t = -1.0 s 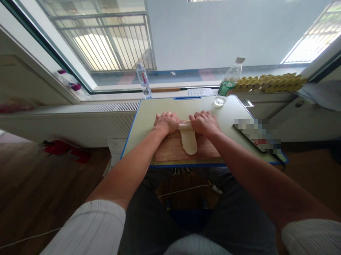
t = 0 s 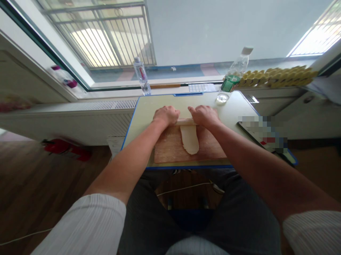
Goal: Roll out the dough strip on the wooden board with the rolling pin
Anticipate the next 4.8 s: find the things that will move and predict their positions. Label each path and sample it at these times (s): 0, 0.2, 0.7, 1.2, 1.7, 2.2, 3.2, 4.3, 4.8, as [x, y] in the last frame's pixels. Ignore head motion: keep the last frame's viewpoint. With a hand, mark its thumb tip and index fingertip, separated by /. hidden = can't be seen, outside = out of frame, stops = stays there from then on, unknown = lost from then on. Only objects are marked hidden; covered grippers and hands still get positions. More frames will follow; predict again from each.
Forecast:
wooden rolling pin: [185, 123] [186, 122] [185, 121] [187, 126] [189, 139] [183, 123] [193, 146] [194, 140] [209, 128]
left hand: [177, 111]/[174, 115] [178, 110]/[173, 113] [178, 110]/[174, 114] [180, 124]/[177, 117] [183, 140]/[179, 128] [179, 111]/[175, 108] [184, 156]/[183, 141] [175, 139]/[176, 132] [186, 132]/[182, 129]
right hand: [190, 107]/[195, 114] [189, 104]/[196, 111] [189, 105]/[194, 110] [193, 125]/[197, 120] [198, 137]/[204, 127] [184, 111]/[184, 107] [201, 152]/[205, 136] [209, 146]/[206, 143] [221, 139]/[218, 137]

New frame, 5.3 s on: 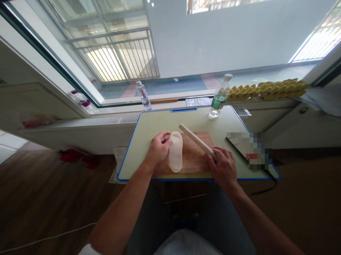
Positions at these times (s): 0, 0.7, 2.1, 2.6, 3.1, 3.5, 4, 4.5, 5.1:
wooden rolling pin: [199, 142] [199, 142] [188, 157] [184, 157] [179, 152] [187, 151] [186, 155] [185, 154] [185, 148]
right hand: [208, 154]/[208, 151] [208, 154]/[209, 151] [198, 159]/[197, 154] [191, 146]/[191, 146] [205, 158]/[202, 155] [207, 151]/[201, 148] [194, 145]/[193, 137] [193, 142]/[193, 134] [191, 133]/[192, 127]

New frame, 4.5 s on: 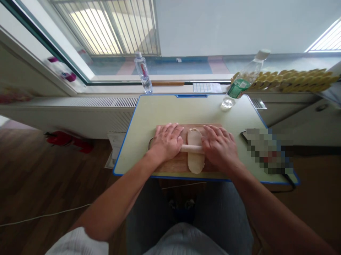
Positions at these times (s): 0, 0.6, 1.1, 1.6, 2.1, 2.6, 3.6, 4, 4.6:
wooden rolling pin: [192, 149] [192, 142] [193, 145] [192, 138] [192, 139] [192, 136] [191, 132] [192, 140] [192, 145]
left hand: [181, 137]/[183, 128] [182, 132]/[182, 123] [184, 137]/[183, 125] [185, 126]/[183, 118] [185, 129]/[182, 120] [183, 124]/[182, 121] [182, 117]/[181, 117] [184, 131]/[183, 121] [183, 139]/[182, 127]
right hand: [204, 137]/[203, 126] [201, 125]/[202, 117] [205, 133]/[207, 122] [200, 123]/[202, 115] [203, 127]/[204, 118] [201, 121]/[203, 120] [202, 116]/[204, 111] [204, 133]/[211, 124] [203, 141]/[212, 132]

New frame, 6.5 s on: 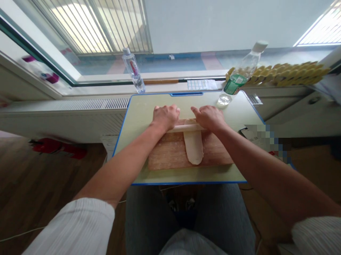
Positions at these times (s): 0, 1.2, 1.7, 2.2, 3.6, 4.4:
wooden rolling pin: [186, 127] [190, 133] [188, 125] [187, 124] [187, 120] [188, 136]
left hand: [179, 109]/[175, 113] [184, 138]/[183, 132] [184, 124]/[180, 119] [185, 115]/[178, 118] [182, 110]/[179, 116] [185, 141]/[183, 127]
right hand: [193, 107]/[199, 115] [204, 123]/[201, 123] [196, 118]/[194, 113] [193, 109]/[195, 115] [189, 105]/[194, 111] [197, 134]/[204, 122]

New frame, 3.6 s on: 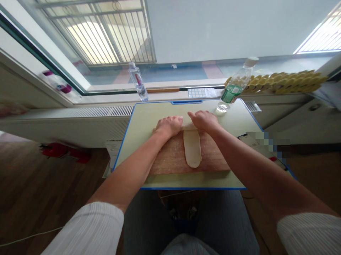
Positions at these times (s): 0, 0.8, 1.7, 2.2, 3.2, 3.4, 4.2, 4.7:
wooden rolling pin: [187, 127] [187, 142] [189, 151] [189, 149] [190, 165] [190, 159] [191, 148] [191, 161]
left hand: [182, 118]/[179, 123] [184, 147]/[183, 134] [183, 138]/[181, 131] [184, 133]/[181, 126] [184, 157]/[181, 139] [185, 148]/[182, 134] [187, 133]/[185, 123] [186, 151]/[183, 137]
right hand: [189, 112]/[194, 118] [196, 141]/[203, 129] [195, 129]/[196, 128] [193, 129]/[198, 122] [196, 157]/[204, 143] [196, 148]/[202, 136] [196, 128]/[200, 123] [196, 151]/[202, 136]

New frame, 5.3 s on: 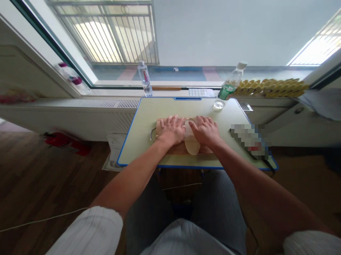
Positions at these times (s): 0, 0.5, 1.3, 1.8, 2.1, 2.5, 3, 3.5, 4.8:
wooden rolling pin: [188, 138] [187, 133] [185, 146] [194, 143] [197, 144] [195, 140] [195, 138] [198, 146] [203, 136]
left hand: [185, 126]/[183, 119] [183, 116]/[181, 113] [180, 150]/[179, 140] [187, 146]/[186, 141] [188, 134]/[187, 136] [184, 129]/[186, 122] [187, 125]/[187, 117] [191, 144]/[189, 133] [198, 147]/[199, 147]
right hand: [191, 122]/[196, 117] [190, 114]/[196, 112] [193, 139]/[199, 130] [208, 146]/[206, 142] [206, 142]/[208, 143] [206, 129]/[207, 123] [203, 124]/[205, 119] [206, 146]/[208, 136] [210, 141]/[210, 138]

